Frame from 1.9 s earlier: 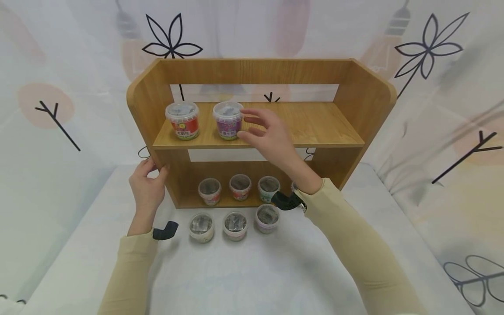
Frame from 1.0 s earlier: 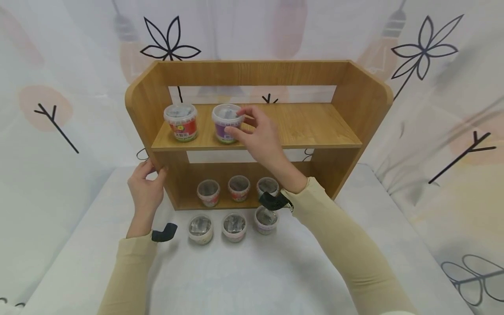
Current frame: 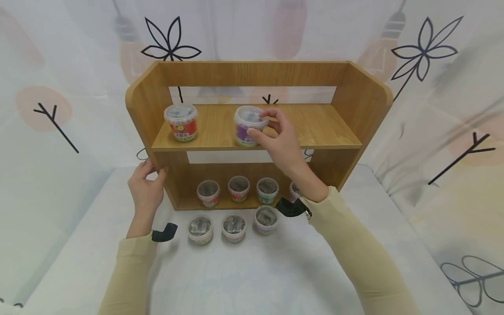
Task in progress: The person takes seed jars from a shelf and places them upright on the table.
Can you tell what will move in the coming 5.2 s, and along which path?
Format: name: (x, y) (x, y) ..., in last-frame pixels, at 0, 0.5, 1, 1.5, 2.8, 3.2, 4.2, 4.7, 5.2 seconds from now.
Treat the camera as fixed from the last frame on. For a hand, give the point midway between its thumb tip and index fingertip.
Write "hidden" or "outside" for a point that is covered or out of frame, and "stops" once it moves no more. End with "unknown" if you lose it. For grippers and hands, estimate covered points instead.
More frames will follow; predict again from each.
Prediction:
seed jar with purple label: (250, 126) (267, 131) (286, 148) (297, 166) (298, 200) (300, 206) (296, 218) stops
right hand: (262, 123) (278, 129) (298, 147) (310, 166) (308, 198) (307, 204) (303, 219) (304, 214) (312, 207)

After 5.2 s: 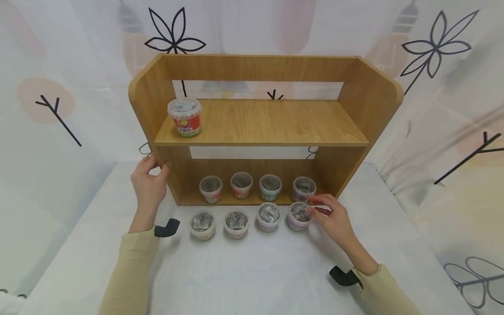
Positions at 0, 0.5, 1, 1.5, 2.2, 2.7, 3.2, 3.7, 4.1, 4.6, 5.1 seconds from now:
seed jar with red label: (186, 116) (186, 116) (186, 116) (186, 116) (186, 116) (186, 116) (183, 116) (184, 116) (186, 116) (191, 121) (197, 127)
right hand: (315, 205) (311, 195) (298, 182) (276, 161) (234, 131) (205, 118) (193, 114) (194, 116) (195, 116) (199, 117) (206, 124)

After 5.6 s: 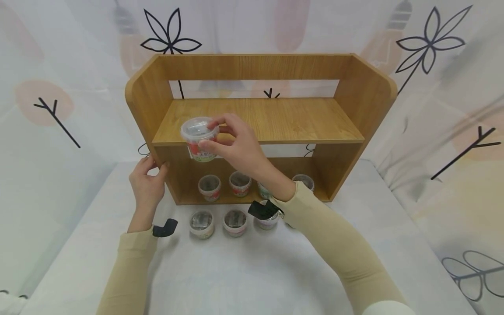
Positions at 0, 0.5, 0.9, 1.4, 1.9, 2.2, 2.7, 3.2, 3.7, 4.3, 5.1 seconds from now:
seed jar with red label: (200, 139) (212, 151) (222, 161) (239, 171) (260, 175) (275, 176) (302, 182) (322, 190) (326, 205) (326, 213) (328, 214)
right hand: (212, 136) (224, 149) (235, 160) (252, 170) (272, 174) (288, 176) (316, 182) (337, 191) (341, 206) (340, 220) (345, 217)

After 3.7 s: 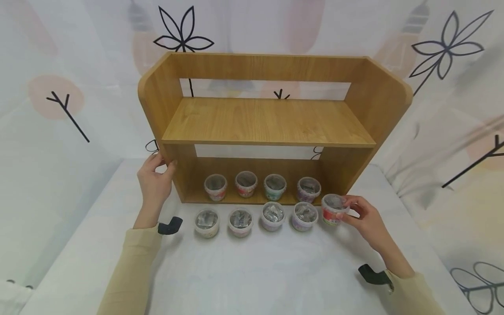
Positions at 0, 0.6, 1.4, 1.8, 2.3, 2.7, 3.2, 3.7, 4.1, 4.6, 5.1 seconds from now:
left hand: (178, 153) (178, 153) (178, 153) (177, 153) (177, 153) (178, 153) (178, 153) (179, 153) (177, 160) (169, 167) (189, 179)
right hand: (349, 210) (347, 224) (352, 222) (359, 205) (374, 183) (372, 163) (368, 155) (366, 154) (365, 155) stops

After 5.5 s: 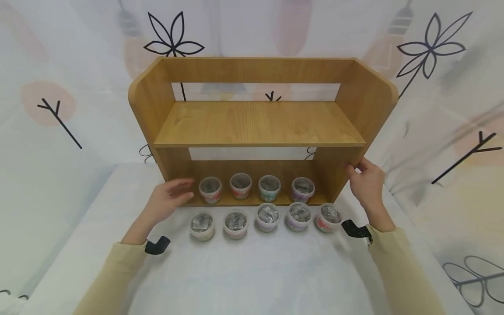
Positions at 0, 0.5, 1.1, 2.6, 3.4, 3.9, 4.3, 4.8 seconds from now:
seed jar with pinkish-red label: (210, 190) (210, 190) (210, 190) (208, 188) (206, 186) (207, 190) (211, 197) (215, 212)
left hand: (199, 189) (210, 191) (215, 192) (212, 188) (210, 186) (211, 189) (215, 197) (220, 211)

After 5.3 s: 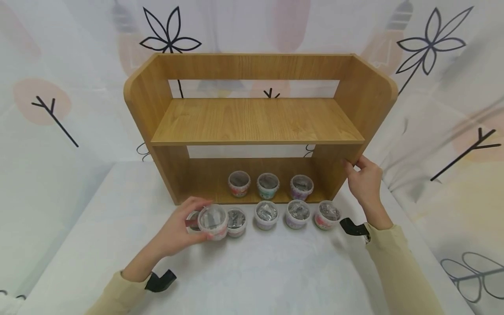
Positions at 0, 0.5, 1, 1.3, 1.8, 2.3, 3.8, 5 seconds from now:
seed jar with pinkish-red label: (213, 222) (215, 231) (215, 239) (217, 244) (218, 249) stops
left hand: (221, 219) (223, 232) (223, 240) (224, 245) (225, 251) (224, 251) (218, 208) (247, 172)

